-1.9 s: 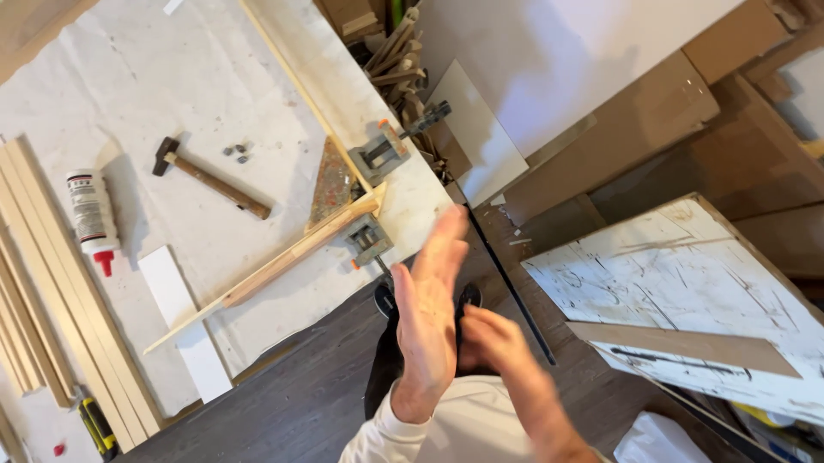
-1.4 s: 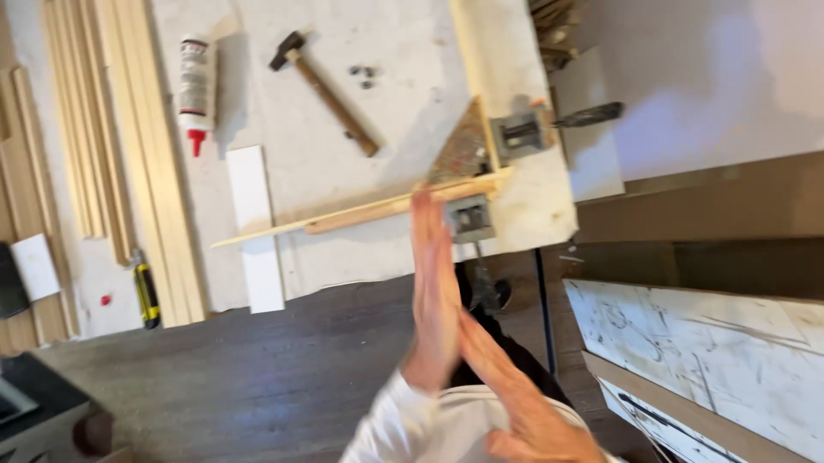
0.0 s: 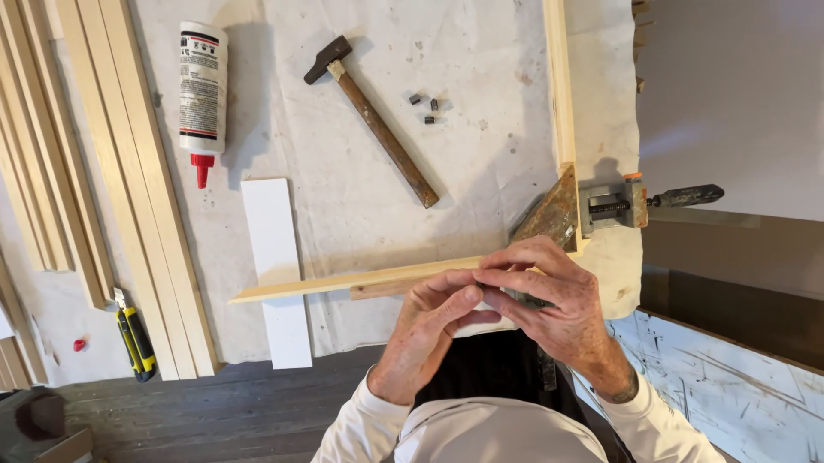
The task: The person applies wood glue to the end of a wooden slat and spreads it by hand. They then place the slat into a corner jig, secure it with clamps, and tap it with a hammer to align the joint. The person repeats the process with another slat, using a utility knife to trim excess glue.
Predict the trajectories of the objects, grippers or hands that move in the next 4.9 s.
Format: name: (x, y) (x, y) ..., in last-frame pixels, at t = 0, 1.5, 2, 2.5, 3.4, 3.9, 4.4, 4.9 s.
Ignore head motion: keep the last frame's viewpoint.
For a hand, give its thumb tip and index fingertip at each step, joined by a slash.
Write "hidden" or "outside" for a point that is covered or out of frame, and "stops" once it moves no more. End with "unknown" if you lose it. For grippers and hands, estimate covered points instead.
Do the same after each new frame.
wooden-handled hammer: (367, 116) (367, 116) (367, 116) (372, 115) (640, 183) (606, 194) (598, 191) (600, 186)
small dark metal V-nail: hidden (530, 275) (431, 288) (400, 325) (572, 246) (582, 251) stops
left hand: (482, 288)/(490, 275) (397, 227)/(395, 221) (431, 294)/(428, 281) (400, 331)/(397, 330) (570, 259)/(579, 264) (577, 255)/(574, 260) stops
right hand: (477, 290)/(474, 274) (542, 276)/(531, 271) (438, 288)/(439, 278) (385, 158)/(396, 125) (609, 238)/(632, 237) (584, 248)/(607, 241) stops

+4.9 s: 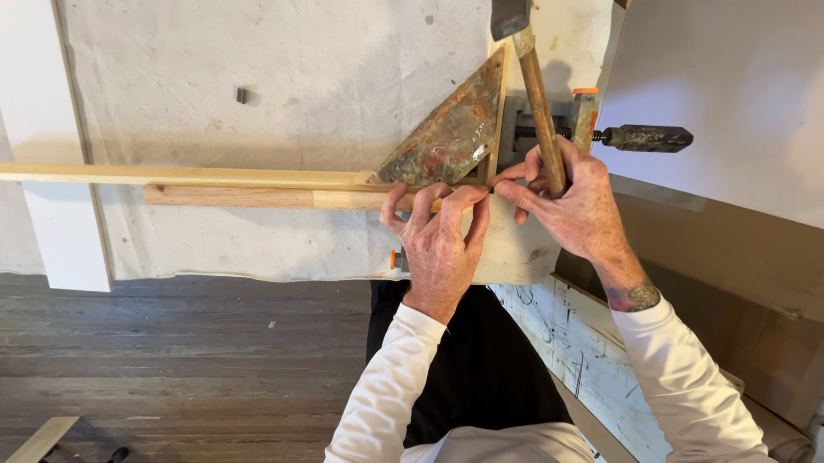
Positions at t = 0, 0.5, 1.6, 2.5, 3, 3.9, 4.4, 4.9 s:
wooden-handled hammer: (536, 96) (537, 91) (612, 209) (547, 89) (546, 92) (542, 93) (611, 273) (583, 270)
left hand: (484, 191)/(481, 192) (478, 193)/(476, 196) (481, 195)/(477, 194) (478, 192)/(481, 189) (479, 189)/(479, 188) (483, 188)/(487, 191) (477, 192)/(484, 209) (472, 194)/(478, 212)
right hand: (499, 188)/(529, 181) (508, 188)/(529, 181) (552, 275)/(574, 256) (500, 181)/(523, 163) (500, 180)/(522, 162) (500, 180)/(517, 161) (610, 330)/(604, 300) (599, 348)/(603, 310)

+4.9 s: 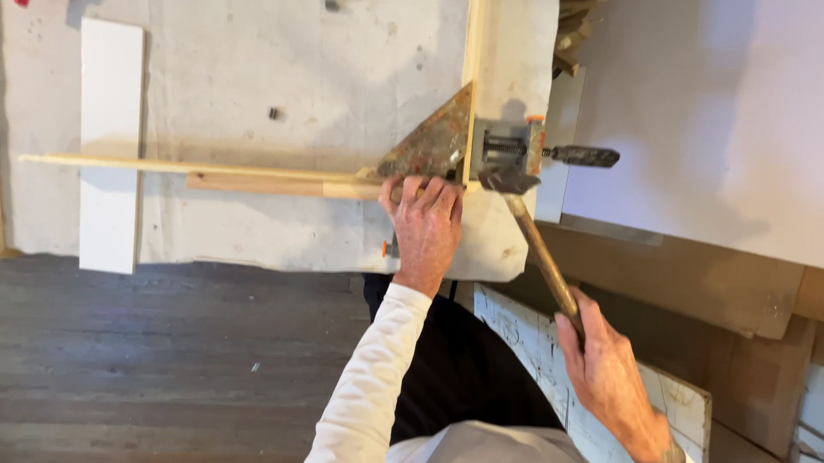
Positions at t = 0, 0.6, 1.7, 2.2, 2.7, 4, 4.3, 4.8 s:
wooden-handled hammer: (541, 251) (528, 254) (519, 254) (562, 255) (517, 240) (516, 242) (539, 255) (571, 244)
left hand: (450, 191)/(454, 202) (456, 190)/(454, 203) (455, 211)/(443, 134) (454, 209)/(442, 135) (458, 212)/(443, 132) (456, 209)/(442, 131) (458, 208)/(442, 131) (449, 209)/(443, 131)
right hand: (561, 324)/(563, 294) (551, 319)/(553, 288) (548, 324)/(549, 321) (566, 326)/(564, 313) (547, 313)/(552, 309) (554, 311)/(553, 298) (565, 312)/(564, 299) (573, 317)/(570, 307)

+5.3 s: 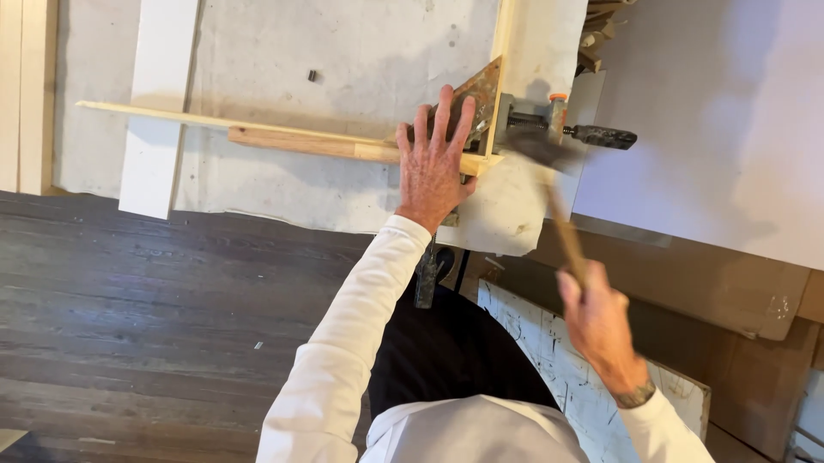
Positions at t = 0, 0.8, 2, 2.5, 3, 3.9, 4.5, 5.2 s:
wooden-handled hammer: (564, 225) (551, 225) (293, 187) stops
black clamp screw handle: (425, 280) (429, 272) (424, 275) (418, 268) (418, 265) (431, 270) (430, 271) (427, 284)
left hand: (474, 183)/(469, 101) (461, 275)/(463, 263) (452, 263)/(435, 254) (451, 256)/(444, 276) (451, 254)/(444, 271) (459, 258)/(450, 267) (462, 260)/(431, 282) (449, 275)/(433, 288)
right hand: (571, 279)/(571, 274) (576, 300)/(561, 270) (596, 154)/(620, 139) (527, 183)/(541, 148) (502, 186)/(529, 160) (585, 172)/(594, 159) (577, 164)/(604, 168) (585, 149)/(602, 147)

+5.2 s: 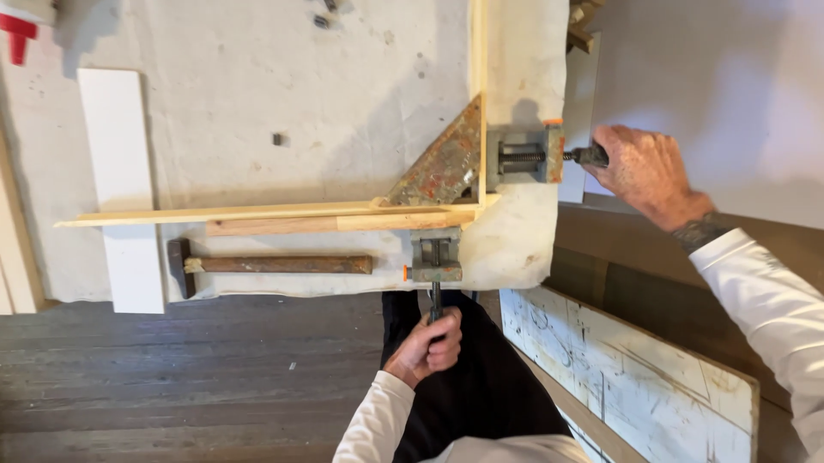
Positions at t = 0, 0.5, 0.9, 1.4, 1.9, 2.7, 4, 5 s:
L-shaped frame corner of two pale wooden slats: (290, 210) (290, 210) (290, 210) (290, 210) (290, 210) (290, 210) (265, 201) hidden
paint-stained triangular block: (447, 163) (447, 163) (447, 163) (447, 163) (447, 163) (468, 135) (362, 106) (362, 106)
black clamp screw handle: (603, 156) (612, 151) (620, 156) (617, 155) (615, 157) (634, 146) (613, 156) hidden
left hand: (456, 322)/(443, 335) (434, 329)/(454, 335) (435, 329)/(453, 327) (428, 334)/(448, 357) (447, 340)/(437, 337) (476, 183)/(449, 120) (380, 224)/(367, 197) unknown
right hand: (585, 159)/(604, 153) (620, 144)/(609, 154) (621, 160)/(621, 143) (626, 170)/(631, 145) (622, 134)/(614, 152) (670, 161)/(677, 148) outside unknown

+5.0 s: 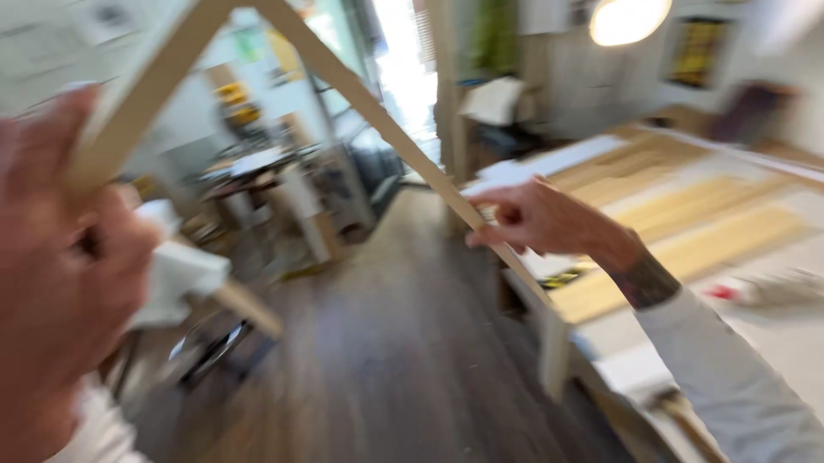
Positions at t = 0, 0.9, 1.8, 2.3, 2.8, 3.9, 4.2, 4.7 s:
L-shaped frame corner of two pale wooden slats: (328, 64) (262, 386) (331, 389) (458, 331) (534, 296) (678, 315) (690, 317) (688, 296)
left hand: (119, 203)/(120, 110) (249, 418)/(222, 381) (302, 429)/(281, 398) unknown
right hand: (474, 243)/(459, 211) (294, 368)/(282, 339) (412, 400)/(399, 408) (438, 347)/(414, 331) (559, 280)/(560, 273) (669, 302)/(691, 308) stops

